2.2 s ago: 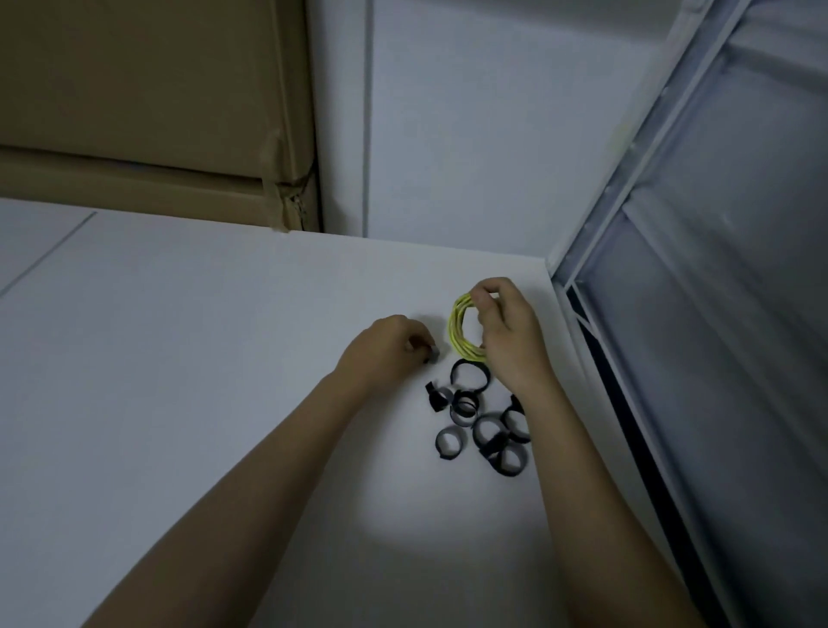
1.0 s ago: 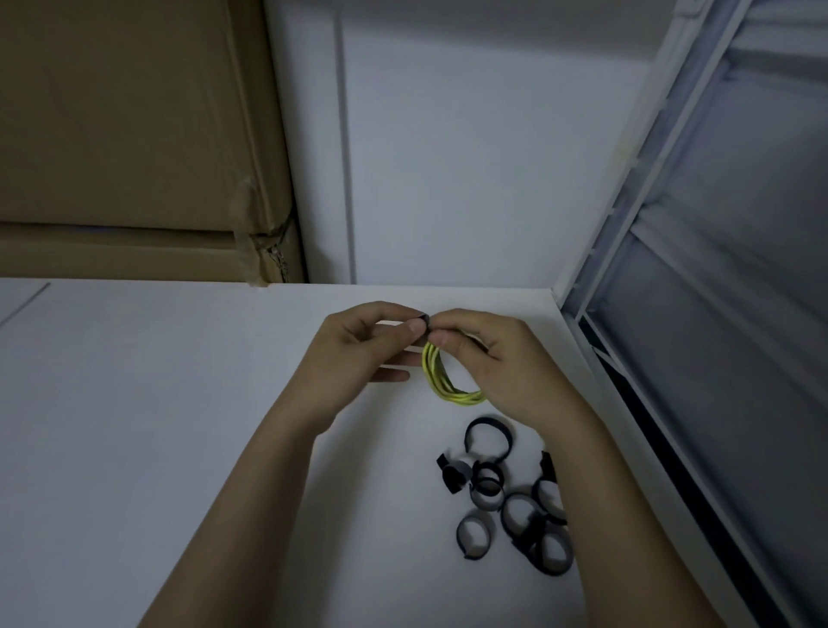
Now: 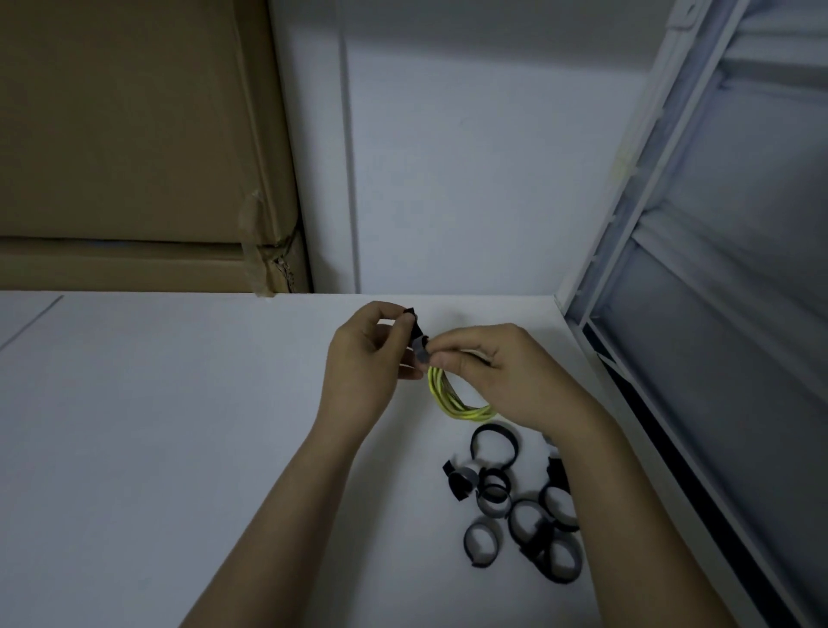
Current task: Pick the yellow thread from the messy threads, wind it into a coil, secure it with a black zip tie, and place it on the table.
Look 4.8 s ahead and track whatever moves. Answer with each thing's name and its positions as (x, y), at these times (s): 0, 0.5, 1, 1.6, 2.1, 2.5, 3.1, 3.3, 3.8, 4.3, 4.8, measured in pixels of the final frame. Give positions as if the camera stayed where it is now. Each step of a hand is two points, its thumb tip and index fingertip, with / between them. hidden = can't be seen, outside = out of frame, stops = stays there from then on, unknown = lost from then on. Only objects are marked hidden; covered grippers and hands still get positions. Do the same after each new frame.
yellow thread coil: (458, 390) (454, 386) (448, 398) (448, 389) (453, 369) (447, 359) (442, 354) (443, 361) (430, 364) (437, 375) (437, 372)
black and grey strap tie: (417, 337) (417, 334) (403, 337) (401, 319) (393, 311) (420, 314) (423, 307) (423, 308) (414, 304) (431, 311) (427, 304)
left hand: (408, 316)/(416, 324) (409, 313)/(405, 321) (392, 313)/(389, 322) (391, 311)/(410, 290) (419, 333)/(389, 273) (429, 350)/(428, 297) (417, 325)/(424, 278) (421, 328)/(428, 283) (414, 324)/(421, 275) (425, 336)/(445, 278) (422, 329)/(436, 273)
right hand: (431, 357)/(412, 353) (423, 351)/(411, 346) (415, 365)/(398, 350) (415, 359)/(399, 359) (427, 330)/(412, 318) (437, 307)/(445, 322) (439, 326)/(409, 316) (436, 318)/(421, 305) (436, 322)/(417, 307) (432, 339)/(429, 332) (435, 333)/(440, 314)

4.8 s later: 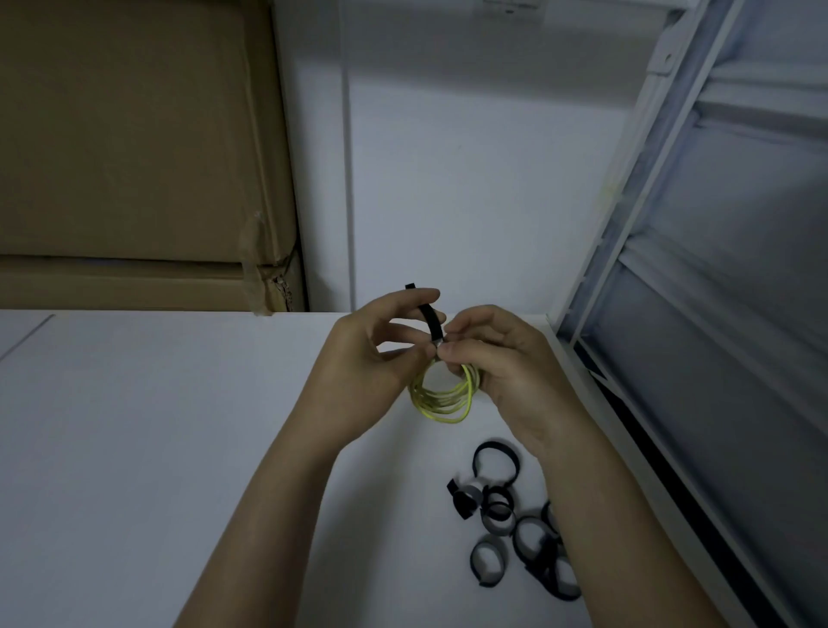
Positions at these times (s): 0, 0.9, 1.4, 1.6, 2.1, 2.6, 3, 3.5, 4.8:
yellow thread coil: (444, 391) (465, 373) (453, 372) (454, 366) (455, 363) (439, 378) (443, 361) (468, 377) (447, 379)
black and grey strap tie: (433, 325) (463, 334) (454, 344) (450, 344) (452, 342) (438, 345) (455, 355) (473, 370) (437, 354)
left hand: (428, 349)/(442, 296) (443, 327)/(454, 250) (438, 335)/(436, 280) (439, 324)/(440, 287) (443, 328)/(447, 317) (438, 345)/(438, 351) (453, 370)/(463, 350) (470, 382)/(482, 364) (430, 344)/(440, 353)
right hand: (442, 353)/(447, 335) (454, 332)/(475, 324) (446, 333)/(456, 320) (444, 335)/(461, 317) (448, 330)/(469, 312) (446, 340)/(441, 310) (463, 325)/(438, 321) (468, 339)/(457, 353) (478, 340)/(453, 326)

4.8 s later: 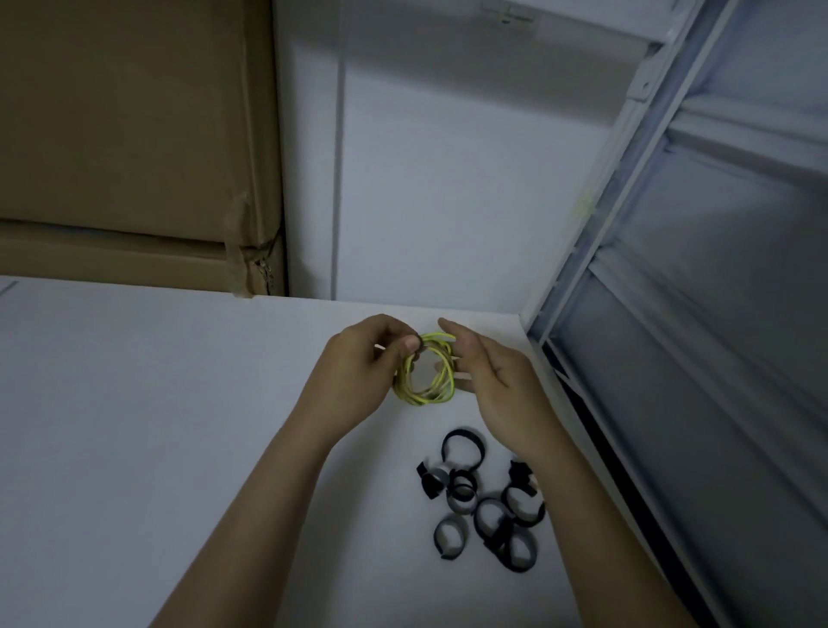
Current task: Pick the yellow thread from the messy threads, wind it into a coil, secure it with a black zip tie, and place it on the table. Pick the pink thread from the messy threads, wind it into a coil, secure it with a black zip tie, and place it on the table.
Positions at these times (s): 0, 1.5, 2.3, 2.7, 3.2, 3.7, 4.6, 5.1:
yellow thread coil: (426, 369) (502, 339) (522, 379) hidden hidden hidden hidden hidden
black and grey strap tie: (417, 346) (500, 329) hidden hidden hidden hidden hidden hidden
left hand: (410, 337)/(419, 346) (393, 340)/(399, 334) outside unknown
right hand: (455, 335)/(433, 321) (488, 348)/(503, 348) (235, 413)/(214, 389) outside unknown

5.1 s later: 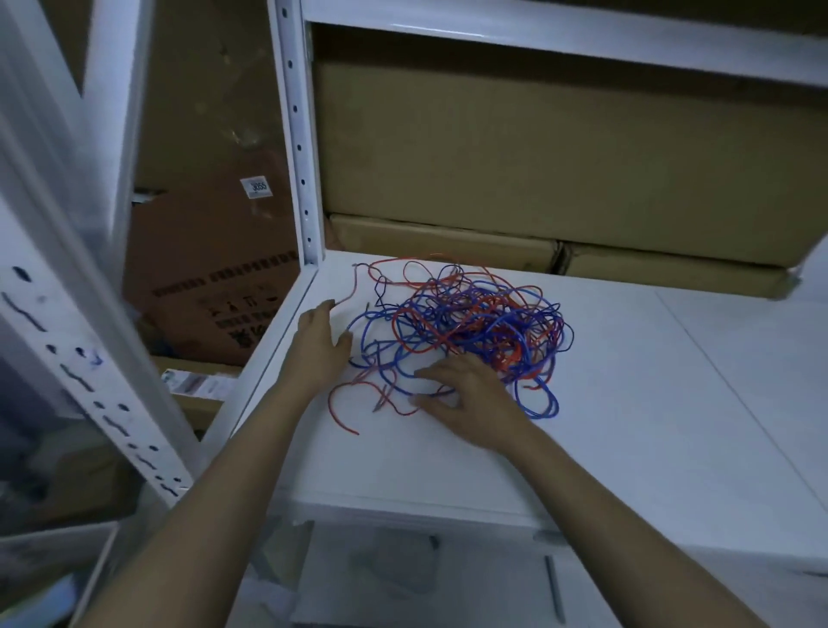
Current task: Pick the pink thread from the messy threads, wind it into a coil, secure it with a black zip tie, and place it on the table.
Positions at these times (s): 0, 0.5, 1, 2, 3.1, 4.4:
pink thread: (362, 350) (394, 399) (417, 409) (467, 317) (464, 136) (466, 24)
left hand: (348, 331)/(332, 299) (388, 371)/(389, 359) (400, 394)/(397, 398) (467, 320)/(453, 279) (403, 63)/(445, 89) outside/(457, 10)
right hand: (413, 401)/(416, 374) (412, 429)/(411, 419) (450, 393)/(447, 402) (502, 289)/(480, 278) (506, 194)/(507, 199) (523, 91)/(534, 97)

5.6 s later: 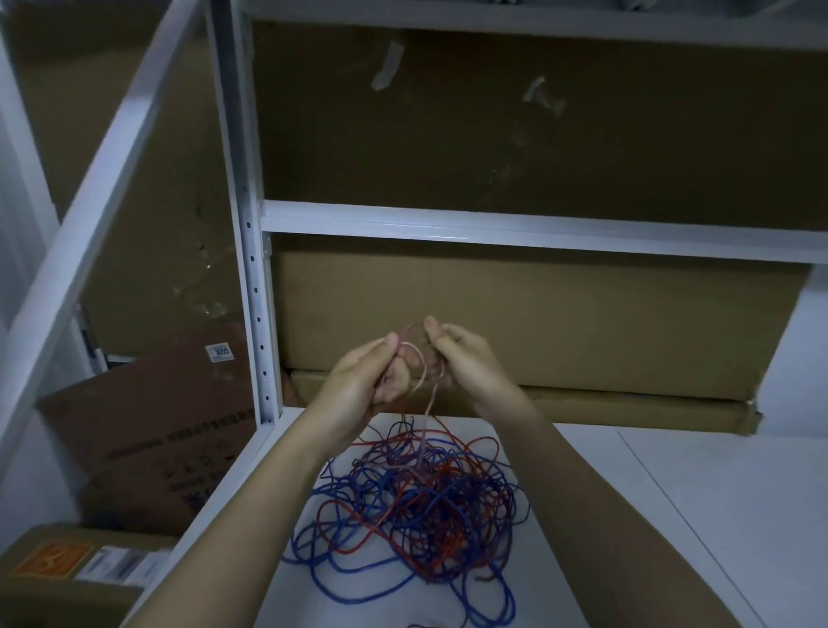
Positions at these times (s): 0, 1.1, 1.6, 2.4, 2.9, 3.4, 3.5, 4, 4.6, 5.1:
pink thread: (419, 360) (336, 371) (337, 373) (324, 285) (335, 156) (339, 327) (345, 343) (391, 336) (375, 273) (367, 214)
left hand: (397, 335)/(408, 373) (311, 320)/(324, 331) (338, 334)/(343, 353) (284, 267)/(306, 292) (298, 194)/(318, 222) (311, 249)/(337, 257) (330, 269)/(348, 280) (377, 324)/(396, 361) (349, 275)/(364, 288) (340, 256)/(358, 274)
right hand: (424, 322)/(416, 344) (379, 404)/(372, 405) (376, 398)/(351, 394) (367, 350)/(355, 373) (449, 160)/(431, 173) (375, 394)/(372, 392) (384, 388)/(369, 375) (432, 312)/(432, 306) (424, 323)/(407, 338) (462, 191)/(447, 193)

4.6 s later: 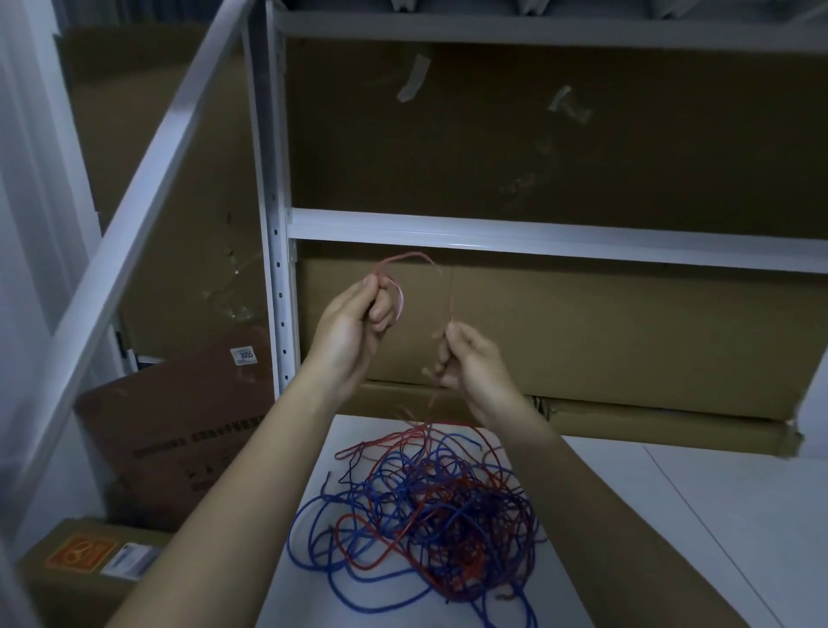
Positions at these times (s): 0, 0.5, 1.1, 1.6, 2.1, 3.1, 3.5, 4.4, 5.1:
pink thread: (399, 278) (392, 220) (359, 322) (422, 396) (403, 404) (364, 393) (378, 383) (381, 338) (420, 437)
left hand: (374, 280)/(388, 292) (365, 261)/(382, 279) (342, 302)/(371, 303) (427, 405)/(407, 439) (408, 407)/(400, 429) (392, 394)/(373, 397) (398, 389)/(374, 392) (362, 323)/(386, 337) (437, 443)/(388, 457)
right hand: (447, 330)/(430, 344) (488, 198)/(473, 200) (407, 421)/(401, 414) (454, 389)/(452, 395) (458, 405)/(467, 424) (480, 413)/(470, 417) (497, 374)/(491, 390) (448, 358)/(441, 369) (443, 421)/(452, 413)

